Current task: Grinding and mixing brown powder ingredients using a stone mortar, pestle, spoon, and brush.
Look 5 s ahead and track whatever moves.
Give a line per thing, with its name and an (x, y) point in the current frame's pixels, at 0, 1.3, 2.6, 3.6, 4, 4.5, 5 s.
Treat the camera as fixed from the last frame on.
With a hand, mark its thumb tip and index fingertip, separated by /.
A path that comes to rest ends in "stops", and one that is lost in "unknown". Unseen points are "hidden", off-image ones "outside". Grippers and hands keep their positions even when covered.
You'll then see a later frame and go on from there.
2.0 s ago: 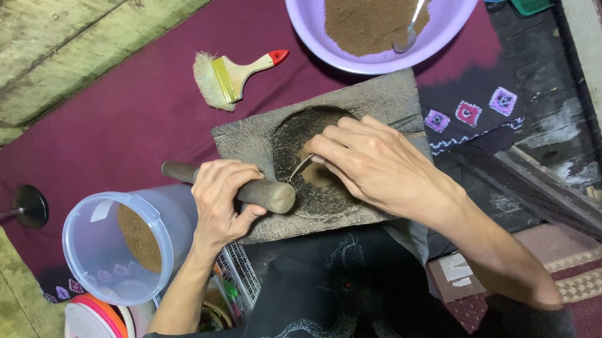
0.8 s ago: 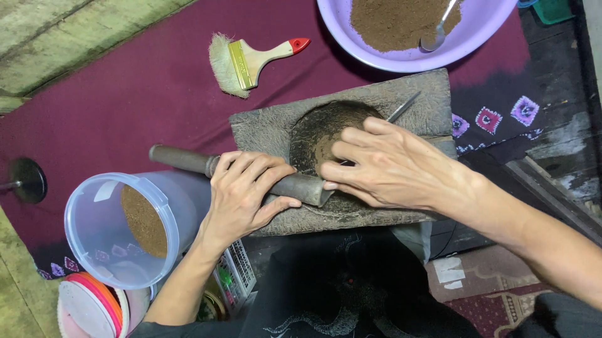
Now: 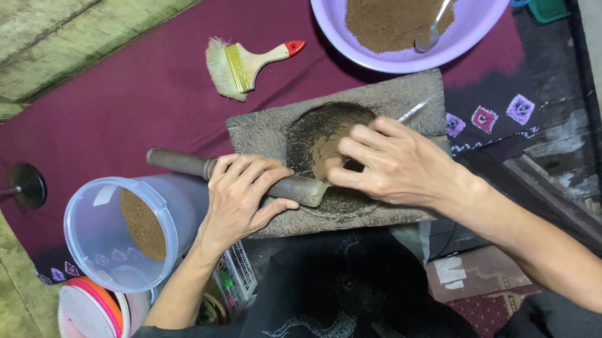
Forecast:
metal spoon: (372, 147) (367, 156) (376, 163) (390, 159) (398, 130) (384, 146) (389, 173)
left hand: (300, 203)/(288, 172) (297, 205)/(283, 172) (295, 206)/(289, 171) (306, 193)/(292, 164) (303, 185)/(290, 155) (301, 175)/(291, 143) (303, 174)/(291, 141)
right hand: (348, 156)/(340, 161) (349, 160)/(334, 159) (352, 180)/(352, 169) (346, 170)/(327, 164) (413, 147)/(401, 102) (410, 166)/(392, 128) (473, 191)/(410, 145)

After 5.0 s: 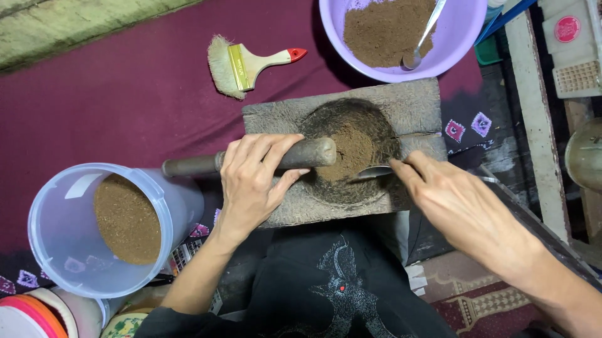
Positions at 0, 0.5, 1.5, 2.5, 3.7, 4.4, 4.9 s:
dark cylindrical pestle: (250, 160) (251, 159) (249, 157) (249, 157) (277, 160) (203, 214) (217, 155)
metal spoon: (381, 171) (382, 148) (385, 172) (364, 192) (360, 163) (370, 162) (370, 162)
left hand: (307, 168)/(299, 135) (307, 167)/(299, 136) (307, 167)/(298, 135) (306, 173)/(297, 139) (292, 169)/(272, 133) (144, 234)/(150, 157) (150, 173)/(168, 138)
right hand: (452, 185)/(400, 145) (445, 168)/(423, 137) (434, 160)/(411, 153) (387, 181)/(375, 179) (348, 182)/(353, 157) (349, 189)/(339, 188) (344, 150)/(335, 119)

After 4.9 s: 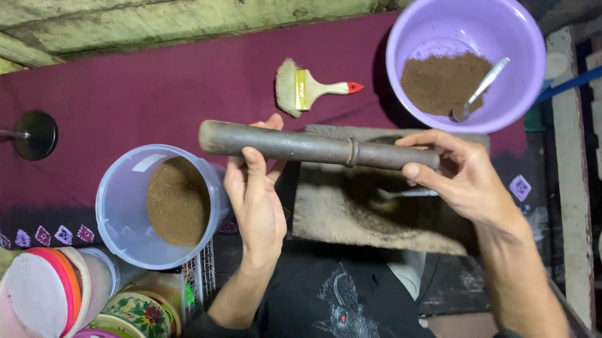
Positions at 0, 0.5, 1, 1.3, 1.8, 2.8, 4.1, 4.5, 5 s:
dark cylindrical pestle: (318, 149) (267, 90) (276, 105) (279, 116) (280, 126) (280, 115) stops
paintbrush with red-tipped handle: (312, 89) (312, 89) (312, 89) (312, 89) (312, 89) (317, 87) (394, 185) (407, 173) (416, 159)
left hand: (249, 152)/(264, 128) (208, 96)/(219, 83) (244, 99)/(241, 104) (244, 109)/(246, 114) (232, 105)/(246, 121) (242, 104)/(240, 104) (325, 152)/(330, 116) (319, 144)/(322, 111) (292, 135)/(285, 105)
right hand: (406, 175)/(402, 146) (332, 96)/(334, 82) (328, 116)/(327, 106) (331, 127)/(333, 117) (336, 131)/(327, 116) (350, 96)/(346, 82) (407, 185)/(424, 184) (417, 169)/(437, 168) (426, 153)/(447, 151)

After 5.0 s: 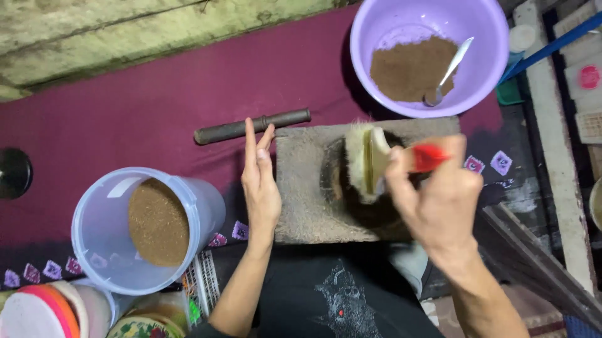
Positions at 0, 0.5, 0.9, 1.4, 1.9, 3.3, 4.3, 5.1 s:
paintbrush with red-tipped handle: (384, 161) (354, 133) (494, 129) (490, 217) (404, 208) (238, 90) (229, 81) (229, 81)
rectangular stone mortar: (369, 181) (369, 181) (369, 181) (369, 181) (369, 181) (369, 181) (360, 185) (337, 199)
left hand: (259, 151)/(248, 120) (272, 162)/(276, 137) (317, 175)/(287, 129) (310, 166)/(291, 125) (303, 161)/(287, 121) (226, 140)/(212, 126) (246, 153)/(290, 133) (200, 237)/(240, 188)
right hand: (395, 151)/(416, 147) (372, 121)/(396, 116) (534, 121)/(556, 119) (569, 207)/(571, 208) (446, 200)/(447, 192) (282, 80)/(284, 74) (500, 171)/(465, 134) (485, 200)/(422, 147)

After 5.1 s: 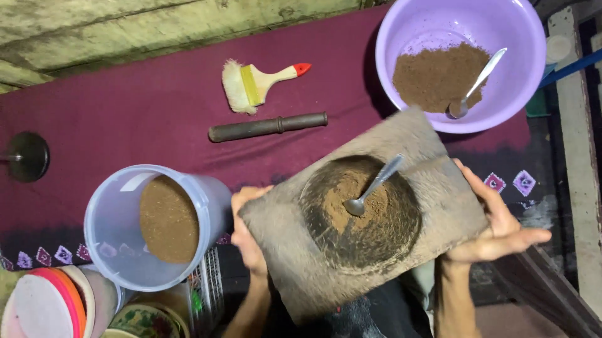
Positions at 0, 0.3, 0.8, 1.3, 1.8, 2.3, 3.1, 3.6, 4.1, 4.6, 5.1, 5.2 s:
rectangular stone mortar: (362, 214) (336, 207) (327, 205) (323, 200) (322, 199) (317, 205) (307, 210) (302, 210) (311, 211) (310, 199) stops
left hand: (228, 242)/(268, 194) (246, 295)/(262, 247) (269, 300)/(263, 256) (235, 201)/(268, 136) (246, 234)/(256, 153) (248, 225)/(256, 168) (234, 216)/(244, 168) (204, 238)/(232, 165) (246, 227)/(244, 163) (307, 223)/(282, 155) (404, 145)/(383, 129) (408, 134)/(381, 123)
right hand: (533, 243)/(462, 175) (466, 124)/(382, 110) (413, 89)/(344, 104) (405, 178)/(381, 138) (411, 178)/(380, 120) (407, 180)/(375, 131) (357, 204)/(363, 158) (359, 208)/(357, 154) (365, 207)/(365, 151) (407, 190)/(388, 156) (486, 170)/(459, 160) (483, 163)/(457, 158)

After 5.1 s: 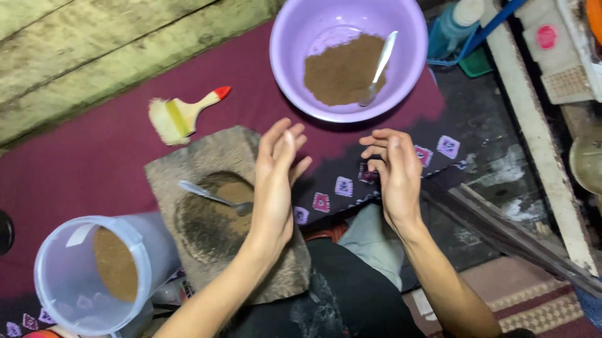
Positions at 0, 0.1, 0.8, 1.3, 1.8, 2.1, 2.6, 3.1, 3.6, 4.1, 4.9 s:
rectangular stone mortar: (224, 216) (224, 216) (224, 216) (224, 216) (224, 216) (224, 216) (224, 216) (224, 216) (231, 191) (249, 187) (233, 175)
purple plastic basin: (348, 51) (348, 51) (351, 62) (357, 80) (385, 120) (387, 124) (384, 111) stops
left hand: (288, 136)/(286, 123) (297, 124)/(289, 116) (317, 134)/(314, 132) (323, 158)/(325, 157) (344, 192)/(347, 189) (348, 197)/(344, 190) (344, 196)/(319, 181) (198, 174)/(186, 141) (196, 194)/(175, 169) (165, 197)/(179, 161) (147, 140)/(160, 119)
right hand: (396, 137)/(376, 133) (398, 129)/(378, 130) (371, 126)/(364, 130) (379, 156)/(372, 154) (402, 194)/(396, 189) (397, 201)/(391, 197) (387, 211)/(373, 211) (295, 226)/(296, 190) (274, 211)/(280, 162) (295, 206)/(297, 157) (306, 194)/(297, 155)

